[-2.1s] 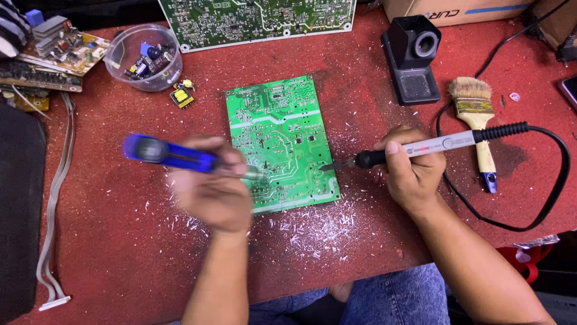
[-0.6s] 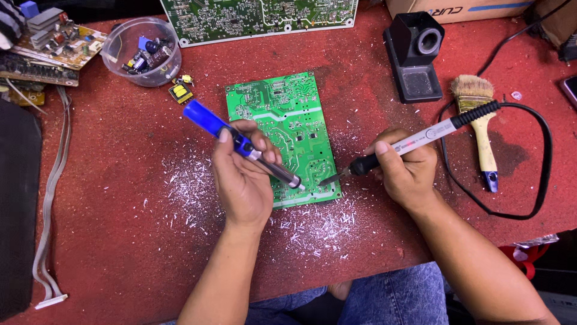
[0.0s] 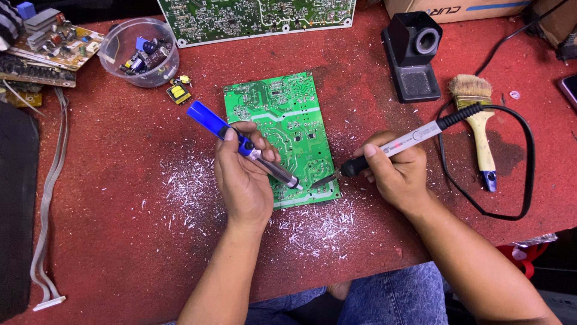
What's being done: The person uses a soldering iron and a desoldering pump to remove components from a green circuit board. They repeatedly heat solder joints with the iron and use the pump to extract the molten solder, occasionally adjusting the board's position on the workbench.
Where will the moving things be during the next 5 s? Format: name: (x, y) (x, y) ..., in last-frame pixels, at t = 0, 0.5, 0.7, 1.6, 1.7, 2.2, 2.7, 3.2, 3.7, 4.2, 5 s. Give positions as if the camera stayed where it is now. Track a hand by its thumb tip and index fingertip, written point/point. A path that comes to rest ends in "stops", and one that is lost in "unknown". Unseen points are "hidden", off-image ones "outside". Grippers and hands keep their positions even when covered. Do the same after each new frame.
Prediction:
grey and black soldering iron: (398, 144) (396, 147) (398, 157) (399, 193) (400, 194) (399, 199) (400, 187) (395, 203) (394, 211) (395, 204) (399, 195)
blue and silver desoldering pump: (245, 146) (247, 148) (247, 149) (243, 154) (237, 153) (234, 164) (236, 164) (237, 165) stops
left hand: (231, 133)/(250, 127) (234, 134)/(253, 130) (236, 136)/(254, 132) (231, 142)/(249, 135) (226, 142)/(245, 137) (216, 156)/(237, 147) (225, 157)/(243, 149) (227, 158)/(245, 149) (227, 160)/(245, 150) (223, 161)/(243, 151) (253, 159)/(248, 149)
right hand: (367, 147)/(358, 154) (365, 150)/(357, 158) (359, 157)/(354, 163) (355, 186)/(356, 189) (356, 187)/(356, 190) (354, 189)/(355, 193) (354, 181)/(355, 185) (345, 197)/(349, 196) (347, 197)/(349, 198) (345, 193)/(350, 195) (347, 187)/(351, 189)

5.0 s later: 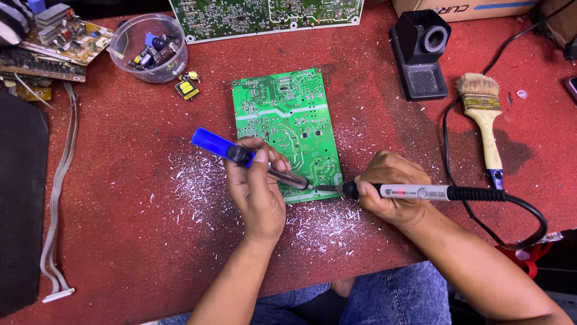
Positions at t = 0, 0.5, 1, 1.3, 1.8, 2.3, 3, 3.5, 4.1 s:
grey and black soldering iron: (408, 191) (408, 187) (436, 169) (439, 157) (440, 157) (415, 150) (407, 148) (404, 147) (407, 156)
blue and silver desoldering pump: (252, 161) (255, 160) (307, 184) (234, 174) (234, 173) (237, 163) (246, 160) (247, 160) (251, 160)
left hand: (263, 154)/(258, 143) (270, 152)/(265, 142) (326, 183)/(334, 171) (162, 174)/(239, 177) (218, 154)/(220, 137) (209, 151)/(231, 136) (226, 151)/(246, 138) (230, 152)/(249, 140) (249, 153)/(254, 140)
right hand: (356, 183)/(360, 185) (356, 179)/(361, 183) (388, 157)/(389, 164) (399, 146)/(396, 156) (396, 145)/(394, 156) (375, 147)/(371, 159) (368, 146)/(365, 158) (365, 147)/(363, 160) (363, 155)/(364, 167)

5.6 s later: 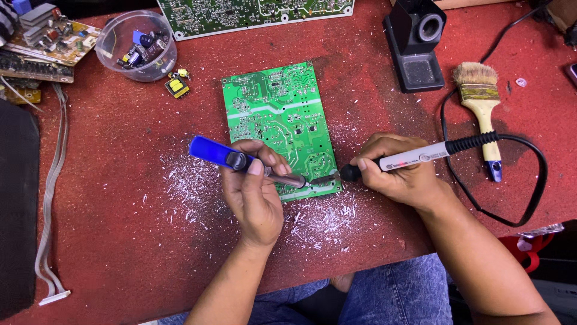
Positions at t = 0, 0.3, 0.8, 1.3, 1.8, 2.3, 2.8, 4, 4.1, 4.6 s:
grey and black soldering iron: (406, 159) (406, 154) (426, 142) (416, 145) (410, 146) (407, 149) (406, 157) (392, 201) stops
blue and silver desoldering pump: (248, 164) (252, 166) (265, 181) (240, 178) (235, 168) (235, 162) (240, 162) stops
left hand: (257, 163)/(258, 146) (265, 167)/(268, 150) (288, 179)/(285, 149) (189, 157)/(249, 185) (217, 152)/(225, 136) (223, 156)/(233, 135) (236, 158)/(243, 139) (245, 162)/(252, 142) (244, 161)/(252, 142) (250, 162)/(249, 139)
right hand: (356, 159)/(360, 168) (359, 155)/(361, 166) (379, 137)/(383, 146) (370, 146)/(372, 156) (365, 147)/(368, 160) (362, 150)/(365, 163) (358, 157)/(360, 169) (337, 186)/(341, 190) (334, 188)/(341, 192) (335, 192)/(338, 190)

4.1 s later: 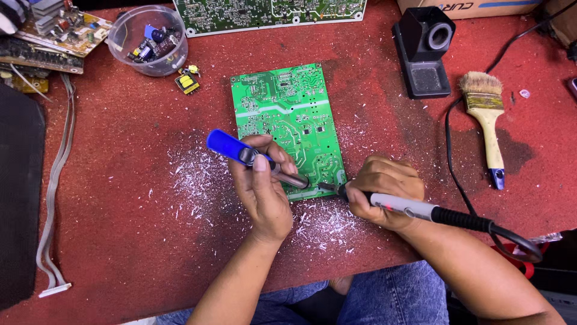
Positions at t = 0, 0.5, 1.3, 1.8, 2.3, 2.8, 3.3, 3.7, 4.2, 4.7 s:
grey and black soldering iron: (401, 206) (401, 207) (405, 200) (408, 190) (433, 170) (420, 138) (421, 136) (414, 139) (423, 131) (427, 119)
blue and silver desoldering pump: (257, 161) (256, 161) (255, 161) (261, 162) (286, 185) (254, 177) (243, 167) (239, 162) (238, 155) (231, 140)
left hand: (258, 159)/(266, 140) (264, 159)/(263, 137) (267, 158)/(263, 137) (278, 159)/(271, 139) (311, 180)/(315, 163) (201, 150)/(260, 188) (225, 151)/(231, 132) (198, 165)/(242, 141) (220, 141)/(224, 124) (203, 132)/(203, 105)
right hand: (345, 189)/(351, 193) (345, 192)/(348, 192) (350, 185)/(351, 189) (356, 176)/(354, 179) (379, 155)/(381, 161) (384, 135)/(386, 127) (384, 132)/(387, 125) (375, 135)/(379, 130) (390, 126)/(390, 128) (403, 114)/(396, 113)

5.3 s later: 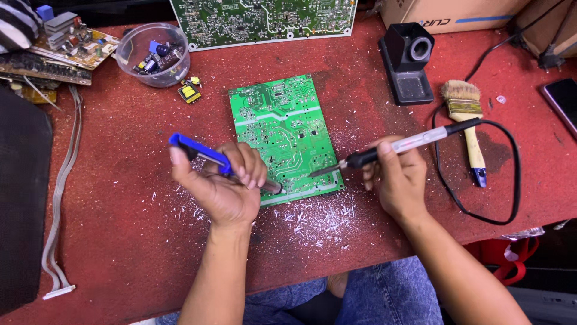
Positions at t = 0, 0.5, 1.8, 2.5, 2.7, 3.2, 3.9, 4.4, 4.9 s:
grey and black soldering iron: (401, 145) (397, 149) (393, 157) (394, 176) (394, 177) (397, 167) (395, 170) (395, 176) (395, 182)
blue and silver desoldering pump: (226, 164) (225, 154) (242, 150) (243, 151) stops
left hand: (168, 157)/(237, 175) (203, 139)/(219, 121) (223, 144)/(253, 135) (228, 145)/(255, 137) (229, 146)/(255, 137) (228, 147)/(255, 137) (228, 146)/(255, 137) (229, 148)/(257, 138) (232, 149)/(257, 139)
right hand: (385, 143)/(371, 146) (377, 151)/(368, 152) (366, 159)/(359, 158) (358, 174)/(360, 172) (355, 175)/(360, 173) (366, 167)/(366, 166) (361, 168)/(362, 166) (359, 176)/(359, 173) (357, 180)/(357, 176)

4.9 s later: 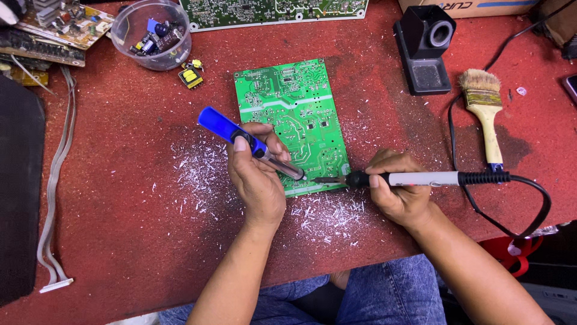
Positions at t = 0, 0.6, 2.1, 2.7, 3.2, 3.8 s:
grey and black soldering iron: (412, 179) (410, 185) (409, 192) stops
right hand: (370, 175)/(370, 172) (366, 183)/(366, 176) (366, 187)/(366, 180) stops

